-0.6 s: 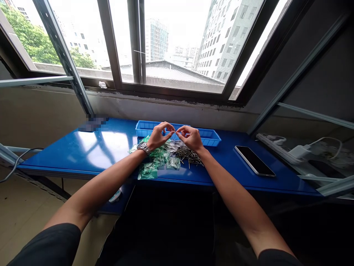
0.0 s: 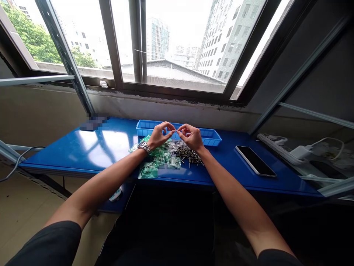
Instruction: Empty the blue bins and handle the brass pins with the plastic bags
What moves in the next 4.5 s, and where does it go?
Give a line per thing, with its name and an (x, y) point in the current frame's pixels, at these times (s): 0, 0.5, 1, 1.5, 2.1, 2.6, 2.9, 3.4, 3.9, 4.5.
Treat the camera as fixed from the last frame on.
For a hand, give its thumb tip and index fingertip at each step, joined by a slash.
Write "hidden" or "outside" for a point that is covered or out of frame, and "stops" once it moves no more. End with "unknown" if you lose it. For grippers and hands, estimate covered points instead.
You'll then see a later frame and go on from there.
small brass pin: (176, 131) (176, 131) (176, 131) (177, 132) (204, 124) hidden hidden hidden hidden hidden
small brass pin: hidden hidden hidden hidden hidden hidden hidden hidden (200, 150) (176, 130)
right hand: (177, 132)/(178, 133) (177, 132)/(178, 132) (177, 132)/(177, 133) (177, 132)/(178, 133) (203, 123)/(204, 126) (185, 150)/(188, 153) (189, 147)/(190, 149) (191, 150)/(196, 153) (201, 150)/(203, 153) (177, 131)/(178, 131)

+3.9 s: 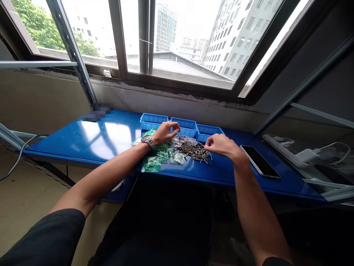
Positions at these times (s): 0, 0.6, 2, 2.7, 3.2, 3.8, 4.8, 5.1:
small brass pin: (205, 147) (181, 125) (180, 128) stops
left hand: (179, 130)/(180, 133) (179, 125)/(179, 123) (181, 127)/(180, 127) stops
right hand: (206, 147)/(208, 150) (183, 126)/(183, 126) (179, 130)/(181, 131) (182, 128)/(183, 129) (180, 130)/(182, 131) (183, 127)/(184, 129) (183, 128)/(184, 129) (179, 131)/(180, 132)

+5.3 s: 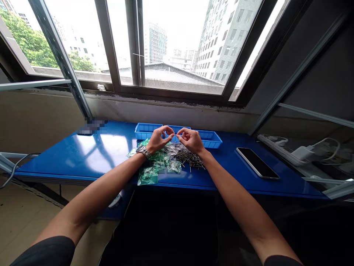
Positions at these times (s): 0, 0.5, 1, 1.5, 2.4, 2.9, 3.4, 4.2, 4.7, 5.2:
small brass pin: (175, 134) (177, 135) (195, 131) hidden hidden hidden hidden hidden hidden hidden
small brass pin: hidden hidden hidden hidden (182, 154) (176, 133) stops
right hand: (176, 136)/(177, 137) (177, 136)/(178, 137) (195, 131)/(196, 133) (191, 143)/(195, 147) (182, 155)/(185, 156) (177, 133)/(179, 136) (176, 135)/(178, 137) (175, 134)/(175, 135) (172, 137)/(174, 138) (175, 135)/(176, 135)

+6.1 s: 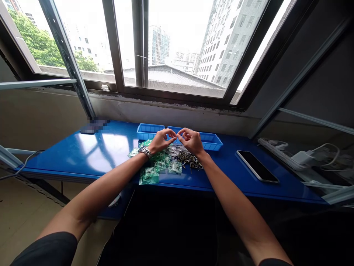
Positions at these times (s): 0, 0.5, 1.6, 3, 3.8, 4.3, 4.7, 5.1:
small brass pin: (177, 136) (176, 136) (175, 136) (201, 132) hidden hidden hidden hidden
small brass pin: hidden hidden hidden hidden hidden (178, 156) (175, 136) (176, 135)
right hand: (177, 136)/(178, 137) (175, 138)/(176, 139) (175, 139)/(176, 139) (200, 131)/(202, 137) (178, 157)/(181, 156) (181, 158)/(181, 159) (176, 137)/(178, 137) (176, 133)/(178, 134)

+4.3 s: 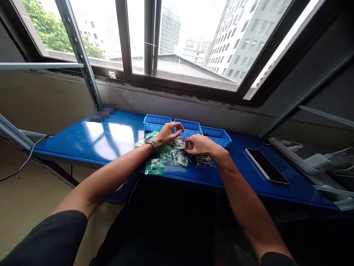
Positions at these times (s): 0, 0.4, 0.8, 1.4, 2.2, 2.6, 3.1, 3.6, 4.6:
small brass pin: (185, 149) (184, 128) (185, 127) (184, 128) (184, 128) (182, 129) (184, 128) stops
right hand: (188, 152)/(188, 152) (185, 130)/(187, 130) (185, 125)/(186, 127) (184, 129)/(186, 131) (185, 127)/(187, 129) (180, 131)/(183, 133) (185, 128)/(186, 129) (183, 129)/(184, 131) (185, 127)/(186, 129)

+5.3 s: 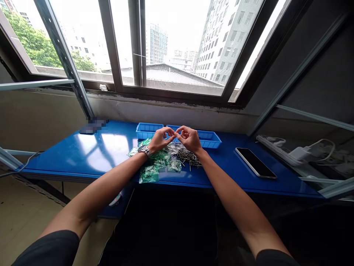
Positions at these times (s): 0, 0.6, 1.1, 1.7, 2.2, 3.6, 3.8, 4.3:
small brass pin: (175, 134) (174, 134) (175, 134) (203, 129) hidden hidden hidden hidden
small brass pin: hidden hidden hidden hidden (197, 154) (177, 132) (177, 135) (176, 136)
right hand: (175, 134)/(177, 135) (173, 137)/(174, 138) (176, 134)/(177, 135) (203, 129)/(204, 131) (196, 154)/(199, 156) (177, 132)/(179, 134) (179, 135)/(180, 136) (175, 139)/(176, 140)

